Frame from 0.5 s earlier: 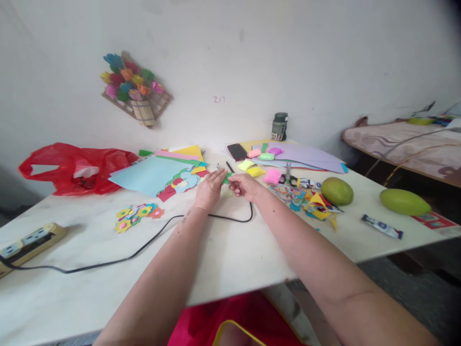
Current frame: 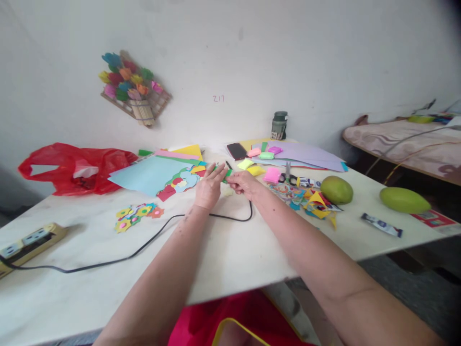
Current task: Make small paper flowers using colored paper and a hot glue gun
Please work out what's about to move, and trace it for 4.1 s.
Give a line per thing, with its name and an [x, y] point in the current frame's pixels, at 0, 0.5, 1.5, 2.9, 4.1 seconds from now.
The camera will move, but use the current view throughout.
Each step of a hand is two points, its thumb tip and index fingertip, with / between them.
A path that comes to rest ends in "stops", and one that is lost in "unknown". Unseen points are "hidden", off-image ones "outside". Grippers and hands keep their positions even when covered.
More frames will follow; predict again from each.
small green paper piece: [226, 177] [224, 180] [225, 186] hidden [226, 172]
left hand: [217, 179]/[229, 170] [218, 184]/[229, 173] [223, 183]/[229, 176] [225, 184]/[230, 174] [221, 185]/[225, 181]

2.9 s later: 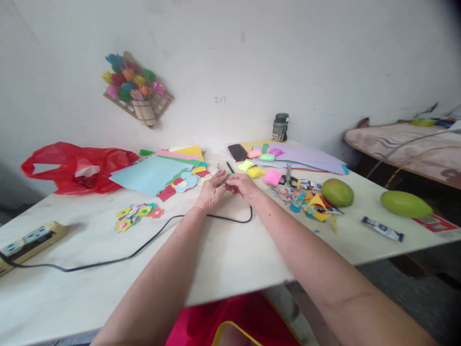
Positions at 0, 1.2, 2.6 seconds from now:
left hand: [225, 185]/[231, 175] [221, 186]/[225, 183] [220, 185]/[222, 187]

